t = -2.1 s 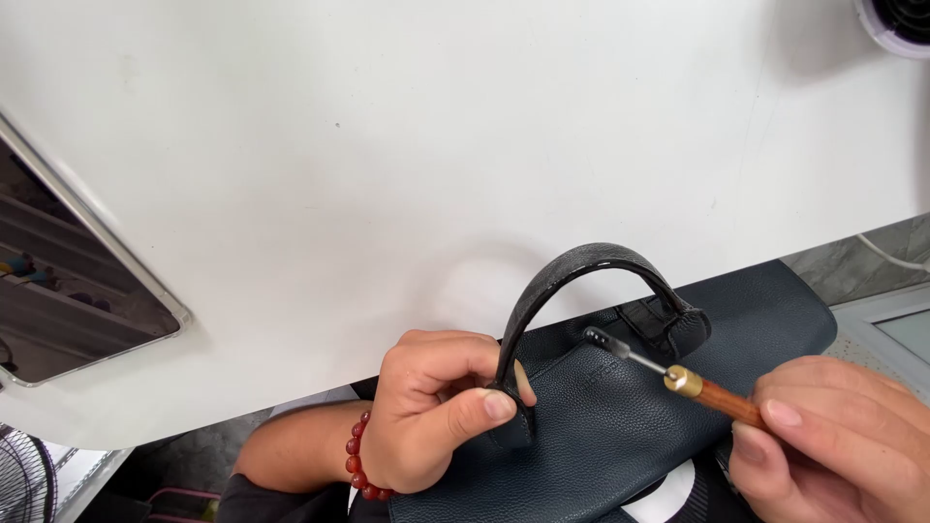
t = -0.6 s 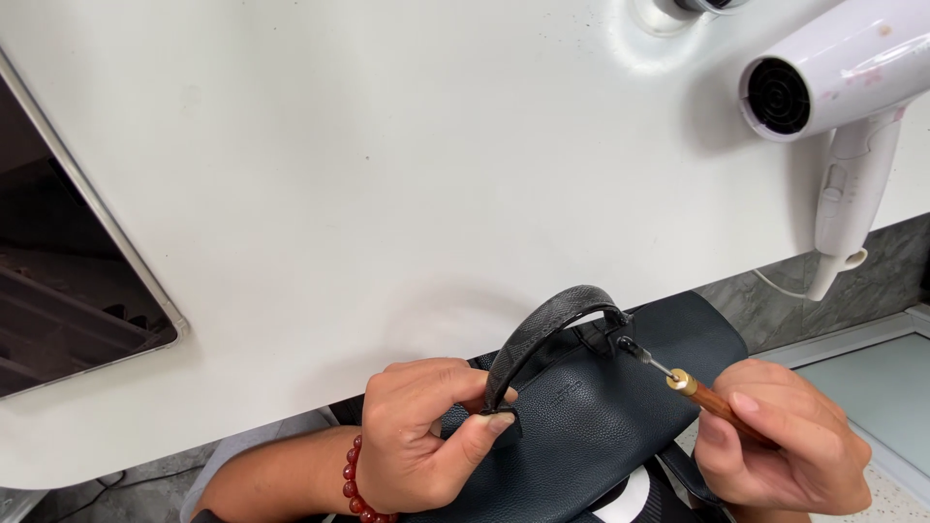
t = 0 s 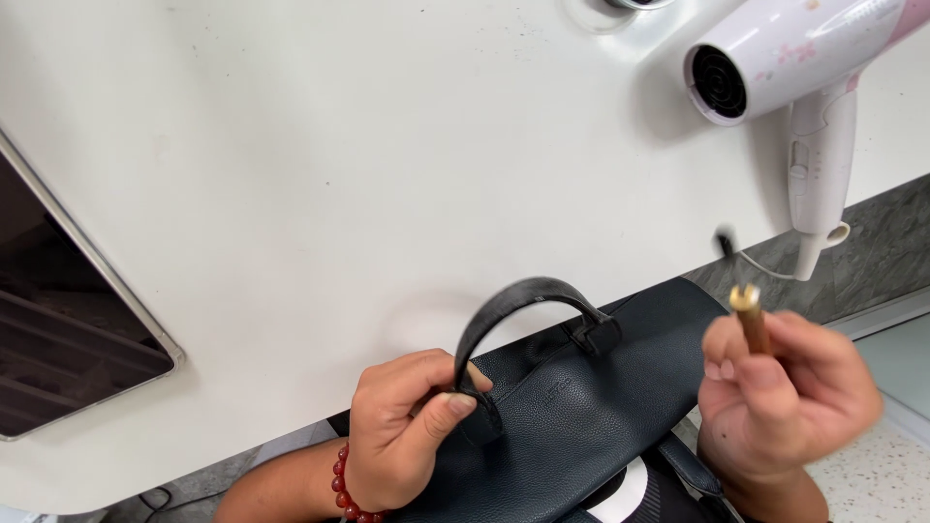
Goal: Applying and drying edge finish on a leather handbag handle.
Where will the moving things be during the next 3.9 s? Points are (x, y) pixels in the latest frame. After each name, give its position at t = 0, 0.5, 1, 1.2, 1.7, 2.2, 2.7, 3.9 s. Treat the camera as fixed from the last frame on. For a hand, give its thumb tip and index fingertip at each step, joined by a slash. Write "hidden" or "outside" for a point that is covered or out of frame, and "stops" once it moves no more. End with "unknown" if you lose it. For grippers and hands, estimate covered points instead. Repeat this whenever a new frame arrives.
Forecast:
dark navy leather handbag: (574, 414) (551, 434) (549, 434) (541, 417) (544, 414) (548, 393) (556, 389) (542, 467)
wooden-handled edge paint applicator: (750, 315) (670, 270) (666, 254) (677, 177) outside outside outside hidden
pink and white hair dryer: (802, 65) (802, 65) (802, 65) (802, 65) (802, 65) (802, 65) (845, 22) (789, 237)
left hand: (468, 393)/(478, 383) (442, 377)/(462, 386) (437, 365)/(457, 374) (439, 375)/(456, 382) (418, 371)/(435, 370) (415, 356)/(431, 354) (421, 353)/(437, 351) (450, 383)/(470, 387)
right hand: (764, 352)/(767, 321) (687, 319)/(651, 321) (687, 307)/(649, 307) (684, 226)/(668, 222) outside outside (791, 184)/(891, 91) (800, 310)/outside

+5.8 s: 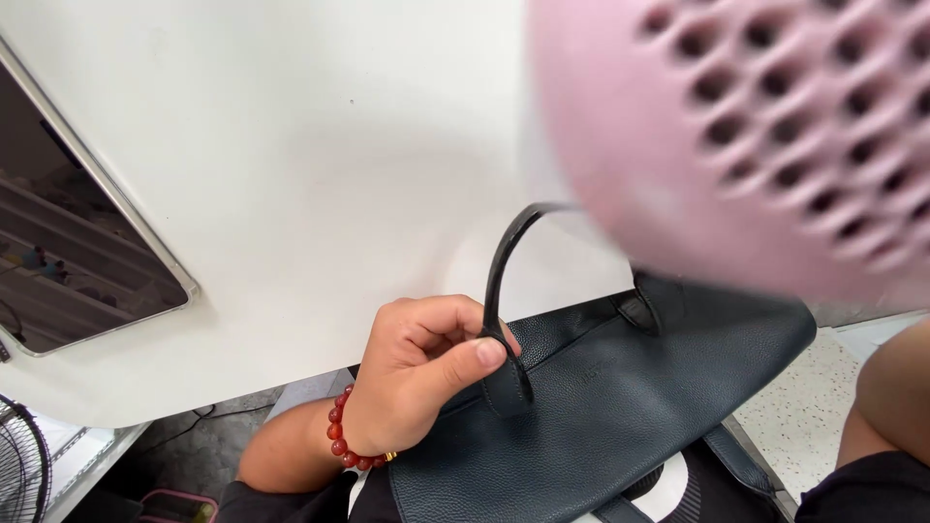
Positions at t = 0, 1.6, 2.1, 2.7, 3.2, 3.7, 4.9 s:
dark navy leather handbag: (596, 404) (571, 410) (577, 407) (546, 419) (514, 425) (506, 389) (527, 354)
pink and white hair dryer: hidden hidden hidden (777, 328) (707, 473) (704, 461) (798, 488)
left hand: (493, 345)/(508, 351) (471, 308)/(471, 336) (468, 302)/(472, 330) (496, 326)/(481, 337) (502, 370)/(482, 372) (498, 382)/(477, 372) (521, 415)/(494, 391)

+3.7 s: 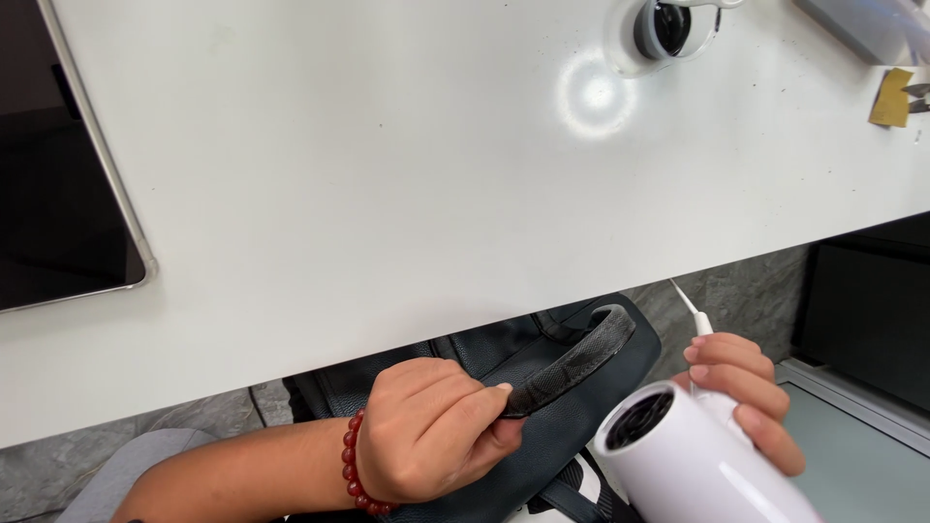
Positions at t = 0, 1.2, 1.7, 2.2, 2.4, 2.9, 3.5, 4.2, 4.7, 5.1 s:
dark navy leather handbag: (530, 407) (530, 378) (518, 375) (496, 368) (495, 371) (517, 418) (573, 441) (592, 439) stops
pink and white hair dryer: (697, 465) (746, 485) (704, 475) (666, 471) (677, 464) (785, 447) (667, 268) (729, 178) (724, 179) (700, 193)
left hand: (521, 401)/(501, 391) (528, 435)/(507, 411) (524, 435)/(508, 405) (514, 416)/(505, 391) (514, 417)/(504, 391) (511, 371)/(506, 367) (515, 319)/(499, 322) stops
right hand: (682, 421)/(750, 411) (723, 417)/(794, 432) (693, 405)/(759, 430) (679, 430)/(747, 432) (661, 435)/(735, 423) (715, 403)/(775, 397) (686, 275)/(751, 253) (724, 238)/(813, 191) (721, 237)/(812, 186) (726, 245)/(808, 204)

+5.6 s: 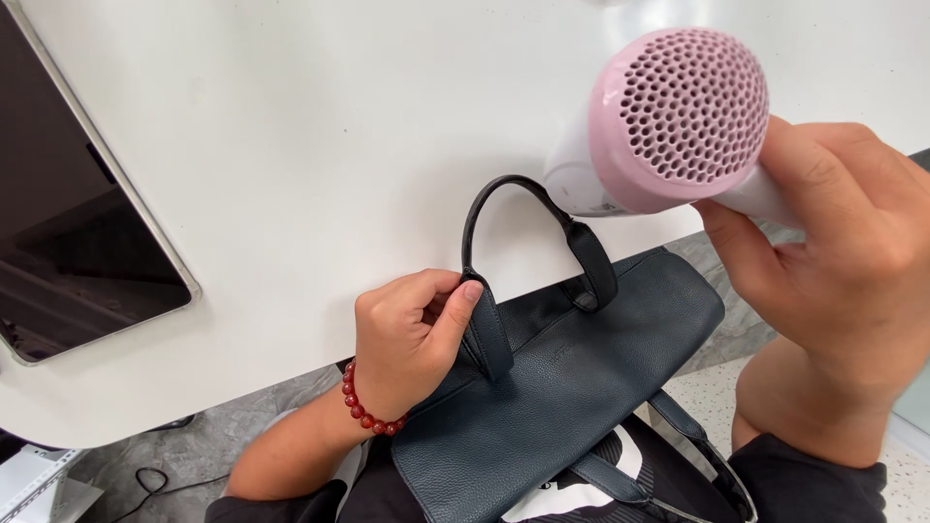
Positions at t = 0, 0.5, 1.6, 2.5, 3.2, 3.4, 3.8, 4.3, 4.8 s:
pink and white hair dryer: (661, 138) (641, 160) (664, 149) (558, 204) (600, 138) (615, 98) (540, 191) (645, 140) (678, 177)
left hand: (475, 283)/(467, 289) (476, 286)/(469, 289) (350, 279)/(357, 286) (414, 275)/(407, 268) (454, 294)/(440, 295) (460, 299)/(441, 300) (451, 293)/(439, 296) (412, 298)/(409, 321) (439, 292)/(423, 293)
right hand: (703, 188)/(739, 128) (681, 186)/(721, 140) (676, 171)/(721, 135) (615, 180)/(645, 159) (631, 162)/(662, 127) (631, 156)/(663, 127) (597, 188)/(625, 147) (687, 170)/(724, 123) (684, 189)/(739, 159)

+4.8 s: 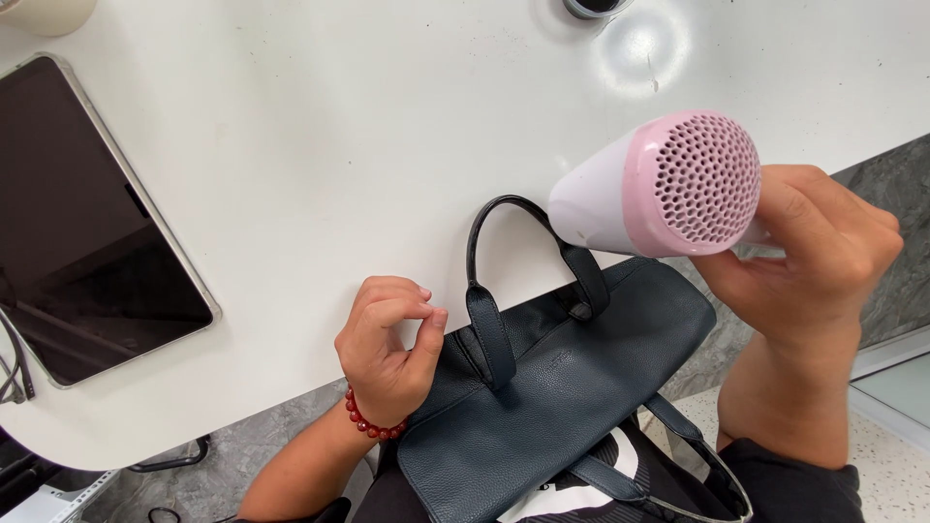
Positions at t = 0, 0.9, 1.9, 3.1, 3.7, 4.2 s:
dark navy leather handbag: (549, 385) (549, 385) (549, 385) (525, 352) (552, 343) (552, 336)
pink and white hair dryer: (661, 192) (646, 187) (569, 241) (585, 174) (588, 163) (572, 178)
left hand: (442, 307)/(427, 308) (445, 314)/(414, 354) (399, 297)/(410, 287) (603, 515)/(665, 492) (631, 452)/(697, 430) (626, 447)/(659, 428)
right hand: (668, 203)/(715, 174) (657, 201)/(700, 169) (611, 218)/(642, 193) (628, 211)/(670, 158) (628, 200)/(673, 146) (622, 207)/(656, 156)

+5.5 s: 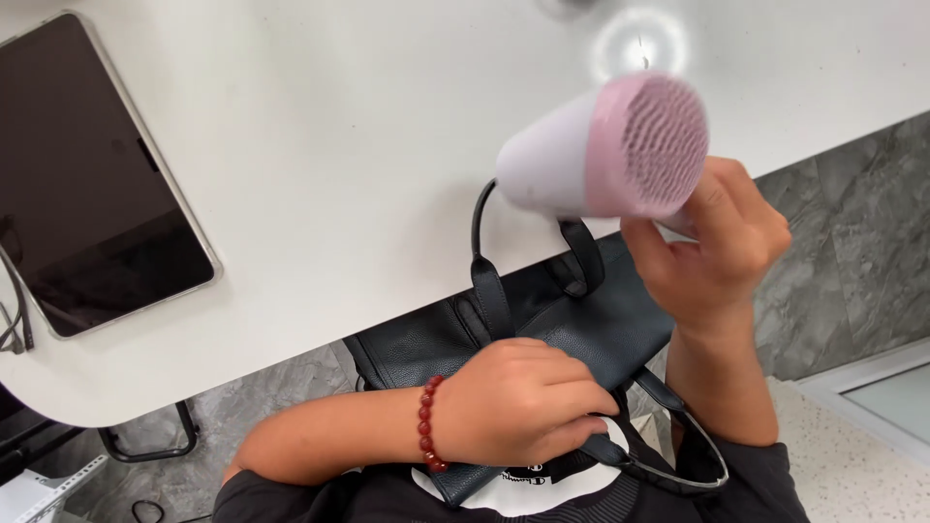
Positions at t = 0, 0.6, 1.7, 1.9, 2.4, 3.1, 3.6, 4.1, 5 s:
dark navy leather handbag: (523, 334) (514, 396) (514, 396) (514, 396) (514, 396) (520, 374) (527, 387) (545, 494) (534, 428)
pink and white hair dryer: (610, 153) (549, 211) (601, 208) (565, 228) (692, 195) (687, 208) (702, 188) (682, 175) (574, 198)
left hand: (591, 428)/(597, 410) (471, 300)/(447, 280) (429, 262)/(423, 266) (402, 255)/(388, 300) (448, 286)/(442, 273) (536, 513)/(561, 495) (494, 514)/(519, 473) outside (478, 300)/(467, 316)
right hand: (614, 190)/(647, 165) (591, 207)/(607, 176) (620, 216)/(649, 191) (604, 224)/(626, 197) (684, 228)/(725, 196) (683, 245)/(720, 233) (701, 229)/(752, 201) (722, 218)/(751, 161) (624, 221)/(642, 166)

